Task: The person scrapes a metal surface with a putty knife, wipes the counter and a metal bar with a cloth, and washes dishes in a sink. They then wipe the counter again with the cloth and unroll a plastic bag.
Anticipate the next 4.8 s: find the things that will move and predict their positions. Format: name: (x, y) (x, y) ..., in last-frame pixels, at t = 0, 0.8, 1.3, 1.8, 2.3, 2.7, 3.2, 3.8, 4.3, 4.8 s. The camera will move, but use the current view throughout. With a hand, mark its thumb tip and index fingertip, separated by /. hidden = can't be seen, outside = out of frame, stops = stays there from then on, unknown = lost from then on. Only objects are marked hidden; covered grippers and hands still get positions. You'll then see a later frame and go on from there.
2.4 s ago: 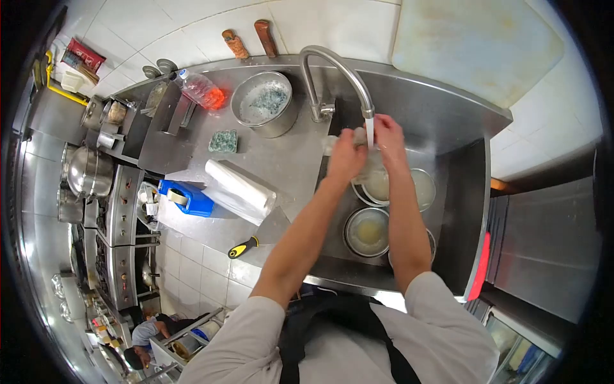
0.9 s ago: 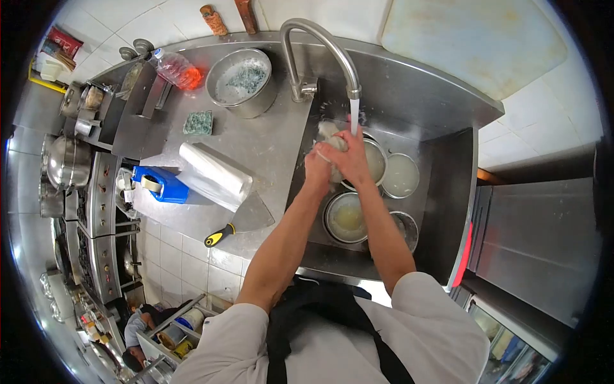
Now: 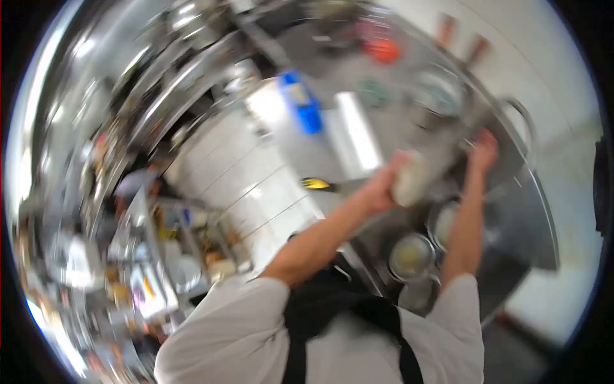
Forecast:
off-white cleaning cloth: (410, 179) (452, 253) (421, 241) (273, 194) (152, 198) (133, 199) (144, 221) (138, 215) (160, 238) (148, 276)
left hand: (401, 153)/(418, 164) (447, 271)/(455, 265) (414, 264)/(409, 258) (277, 232)/(290, 209) (171, 261)/(173, 260) (189, 294)/(194, 297) (179, 274)/(183, 277) (178, 303)/(180, 313) (216, 334)/(220, 337) (218, 332)/(222, 333)
right hand: (479, 136)/(481, 130) (462, 236)/(462, 225) (416, 226)/(419, 225) (279, 212)/(283, 196) (150, 195)/(154, 186) (132, 200)/(132, 197) (147, 220)/(146, 222) (144, 224)/(142, 221) (152, 242)/(149, 239) (151, 275)/(144, 269)

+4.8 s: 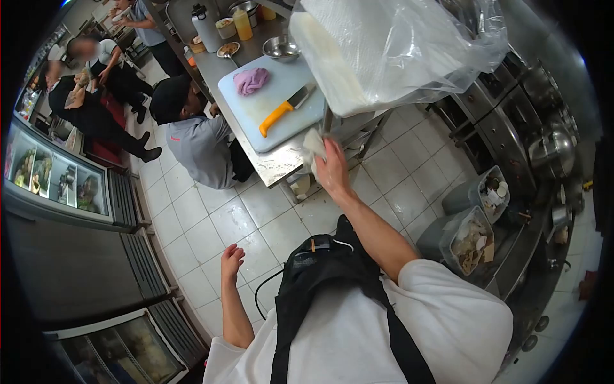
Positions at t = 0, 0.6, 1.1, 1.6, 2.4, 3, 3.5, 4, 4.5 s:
off-white cleaning cloth: (315, 149) (247, 205) (243, 200) (274, 162) (258, 188) (340, 114) (378, 112) (403, 87) (352, 169)
left hand: (240, 250)/(236, 244) (236, 246)/(232, 238) (232, 267)/(229, 262) (227, 268)/(223, 263) (249, 217)/(243, 205) (327, 183)/(323, 172) (347, 166)/(342, 157) (326, 182)/(324, 180) (341, 195)/(341, 170)
right hand: (318, 156)/(325, 139) (260, 203)/(253, 186) (254, 200)/(245, 192) (278, 183)/(272, 172) (276, 203)/(267, 192) (338, 131)/(332, 123) (389, 124)/(387, 118) (404, 93)/(408, 87) (360, 164)/(353, 163)

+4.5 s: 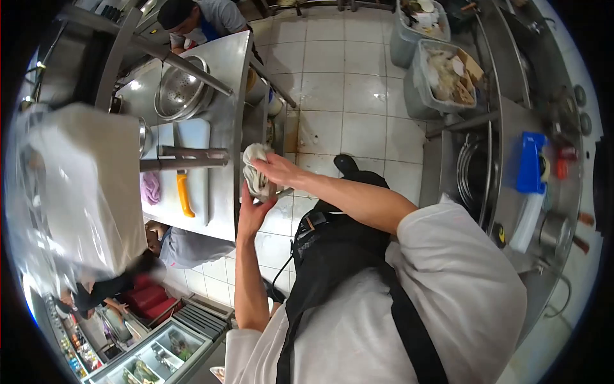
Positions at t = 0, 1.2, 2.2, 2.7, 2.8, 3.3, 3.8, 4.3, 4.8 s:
off-white cleaning cloth: (257, 171) (386, 51) (273, 44) (276, 67) (280, 66) (276, 63) (272, 63) (289, 90) (292, 97)
left hand: (273, 198)/(254, 178) (350, 67)/(352, 63) (248, 28)/(243, 25) (247, 28)/(243, 30) (247, 27)/(242, 30) (245, 30)/(241, 33) (244, 33)/(238, 37) (243, 40)/(236, 36) (242, 40)/(233, 34)
right hand: (254, 164)/(254, 164) (475, 14)/(458, 11) (266, 51)/(263, 52) (273, 69)/(271, 78) (273, 70)/(273, 77) (259, 65)/(256, 68) (266, 60)/(263, 69) (286, 92)/(284, 98) (290, 99)/(287, 104)

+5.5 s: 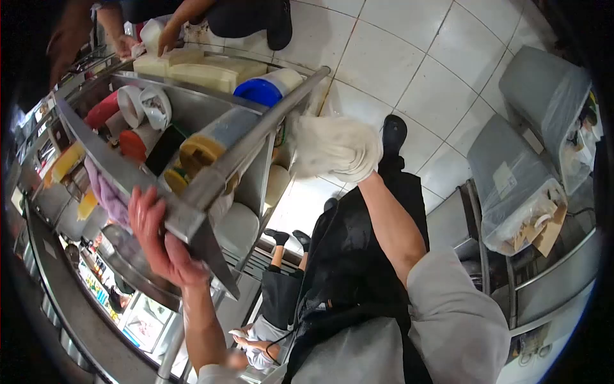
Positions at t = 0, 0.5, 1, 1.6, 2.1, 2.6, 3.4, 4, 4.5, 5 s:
off-white cleaning cloth: (336, 148) (322, 207) (271, 215) (300, 229) (268, 233) (257, 283) (257, 277) (288, 201) (297, 179) (267, 265)
left hand: (168, 237)/(159, 200) (244, 314)/(242, 314) (236, 301)/(229, 298) (280, 298)/(281, 295) (217, 250)/(220, 242) (220, 266)/(222, 258) (239, 302)/(235, 301) unknown
right hand: (321, 158)/(319, 138) (303, 206)/(306, 194) (258, 218)/(261, 215) (290, 237)/(292, 231) (263, 234)/(263, 230) (243, 279)/(242, 275) (246, 269)/(243, 272) (285, 189)/(281, 192) (292, 170)/(290, 172) (266, 273)/(268, 268)

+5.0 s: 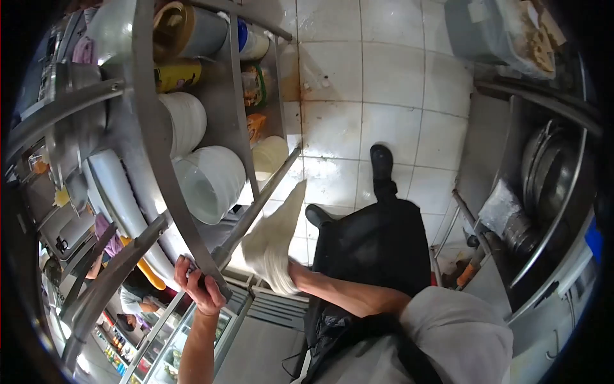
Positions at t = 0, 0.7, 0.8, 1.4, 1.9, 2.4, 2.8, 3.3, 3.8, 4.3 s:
off-white cleaning cloth: (273, 242) (342, 156) (317, 135) (248, 71) (275, 190) (321, 254) (388, 374) (310, 365) (247, 281) (223, 212)
left hand: (206, 279)/(198, 270) (207, 278)/(197, 269) (207, 278)/(196, 269) (211, 278)/(198, 272) (208, 278)/(196, 269) (207, 286)/(196, 280) (389, 331)/(401, 304) (306, 381)/(294, 371) (246, 286)/(241, 271) (227, 211)/(215, 209)
right hand: (273, 256)/(276, 251) (320, 164)/(320, 143) (295, 139)/(294, 118) (228, 86)/(229, 70) (255, 205)/(252, 198) (319, 266)/(326, 250) outside (313, 360)/(299, 334) (220, 318)/(210, 306) (203, 297)/(191, 275)

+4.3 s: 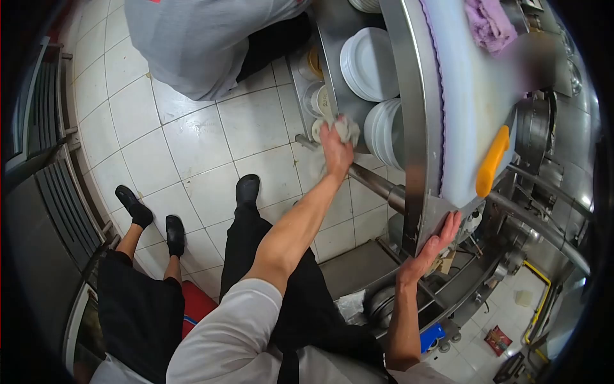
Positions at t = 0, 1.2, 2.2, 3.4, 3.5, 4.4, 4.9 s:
off-white cleaning cloth: (341, 129) (317, 168) (427, 280) (454, 121) (450, 112) (439, 166) (409, 281)
left hand: (343, 134)/(342, 115) (331, 187)/(325, 175) (488, 294)/(500, 272) (515, 157)/(526, 146) (514, 157)/(524, 146) (519, 162)/(528, 153) (514, 154)/(522, 140)
right hand: (437, 239)/(452, 212) (438, 252)/(450, 226) (449, 291)/(447, 283) (474, 127)/(468, 122) (470, 113)/(464, 107) (461, 159)/(456, 155) (433, 293)/(426, 287)

